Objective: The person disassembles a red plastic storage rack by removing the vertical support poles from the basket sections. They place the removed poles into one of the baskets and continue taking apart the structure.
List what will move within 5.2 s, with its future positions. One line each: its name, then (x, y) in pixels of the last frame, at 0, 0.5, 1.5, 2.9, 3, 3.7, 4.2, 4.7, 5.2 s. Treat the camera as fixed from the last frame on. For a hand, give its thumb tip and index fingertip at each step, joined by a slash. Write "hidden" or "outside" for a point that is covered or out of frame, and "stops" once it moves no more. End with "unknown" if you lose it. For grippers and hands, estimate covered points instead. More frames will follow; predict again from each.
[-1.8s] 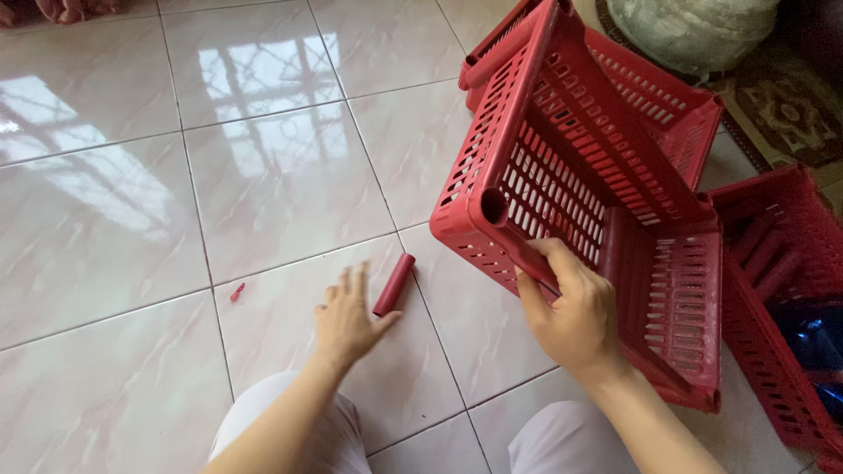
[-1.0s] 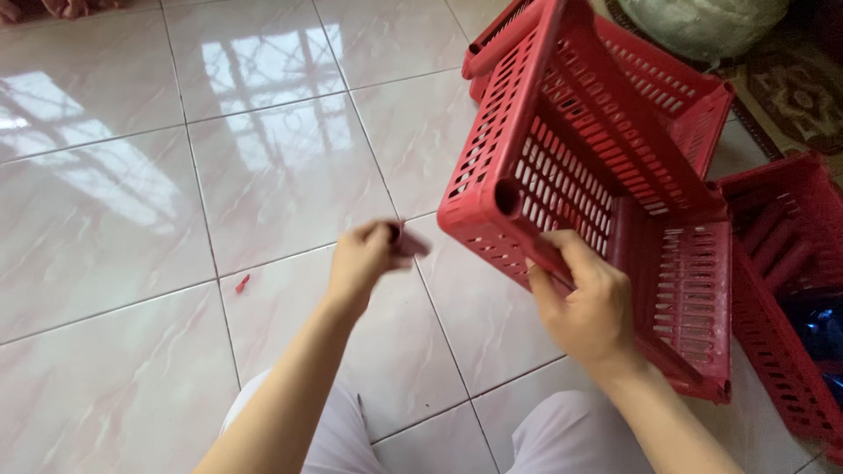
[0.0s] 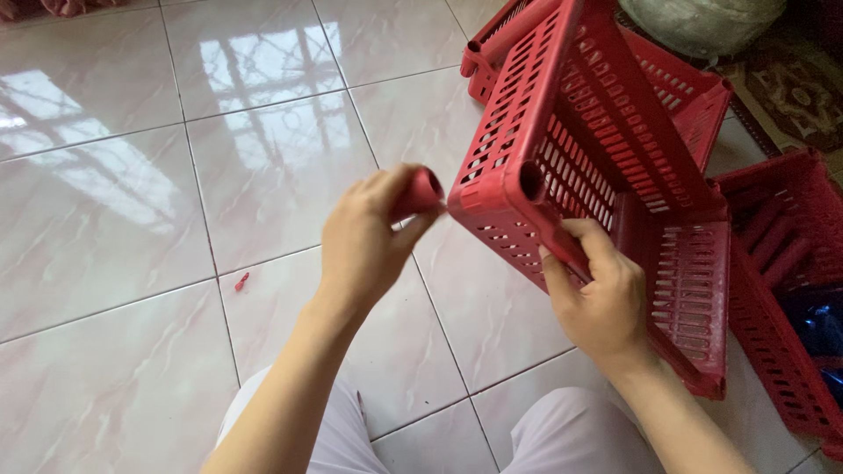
red plastic basket: (606, 204) (615, 202) (615, 201) (539, 235) (540, 234) (551, 235) (561, 243) stops
short red plastic tube: (412, 194) (453, 209) (462, 206) hidden hidden hidden hidden hidden (377, 290)
long red plastic pole: hidden hidden hidden (581, 264) (581, 264) (552, 264) (491, 186) (520, 179) (455, 166)
left hand: (443, 212)/(427, 180) (520, 245)/(458, 185) (563, 179)/(493, 187) (356, 256)/(366, 253) (354, 254)/(362, 250) (361, 264)/(354, 243) (459, 215)/(445, 207) (510, 222)/(501, 206) (411, 250)/(410, 216)
right hand: (546, 247)/(561, 230) (560, 257)/(585, 234) (586, 244)/(587, 247) (449, 278)/(452, 272) (495, 275)/(498, 267) (533, 306)/(550, 300) (506, 238)/(488, 235) (579, 150)/(545, 156) (461, 178)/(447, 152)

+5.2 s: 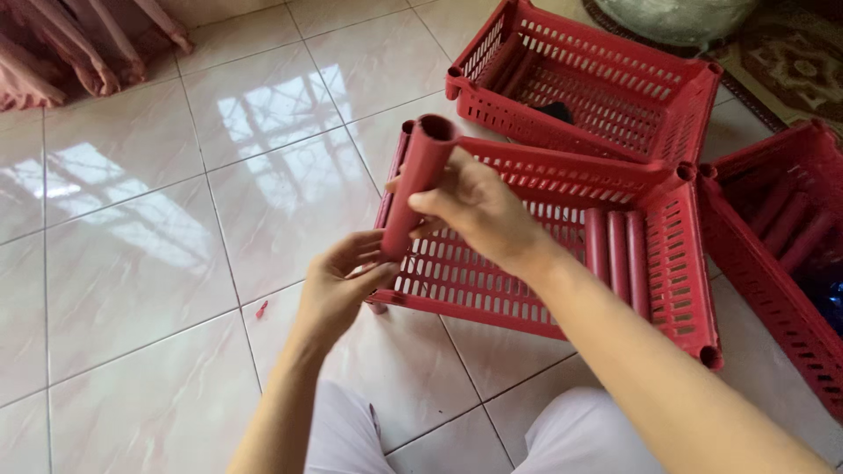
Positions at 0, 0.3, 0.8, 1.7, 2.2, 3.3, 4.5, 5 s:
long red plastic pole: (415, 188) (375, 214) (348, 241) (350, 242) (349, 247) (222, 215) stops
long red plastic pole: (597, 257) (597, 257) (597, 257) (597, 257) (597, 257) (597, 257) (496, 224) (491, 214)
left hand: (394, 267)/(392, 236) (365, 278)/(365, 247) (371, 278)/(361, 250) (386, 276)/(377, 255) (388, 279)/(375, 261) (511, 323)/(490, 340) (428, 272)/(436, 279) (433, 250)/(391, 270)
right hand: (416, 200)/(406, 177) (378, 220)/(364, 182) (342, 260)/(329, 206) (306, 223)/(323, 227) (304, 225)/(322, 229) (589, 317)/(599, 305) (491, 274)/(502, 277) (485, 245)/(480, 260)

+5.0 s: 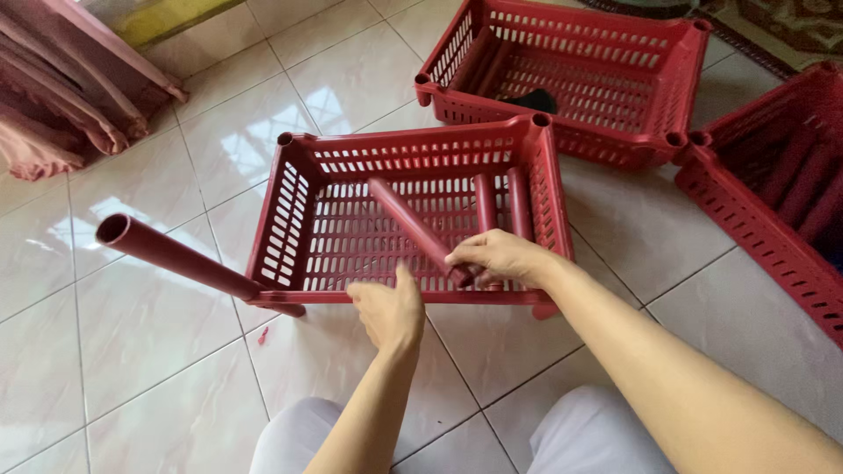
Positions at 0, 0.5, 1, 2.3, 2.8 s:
long red plastic pole: (420, 233) (515, 182) (675, 229) (623, 262) (618, 247)
left hand: (403, 266)/(368, 290) (535, 228)/(522, 211) (575, 307)/(558, 256) (542, 307)/(545, 287) (537, 310)/(544, 286)
right hand: (450, 255)/(450, 270) (558, 167)/(539, 161) (658, 161)/(673, 181) (587, 224)/(587, 242) (582, 219)/(583, 235)

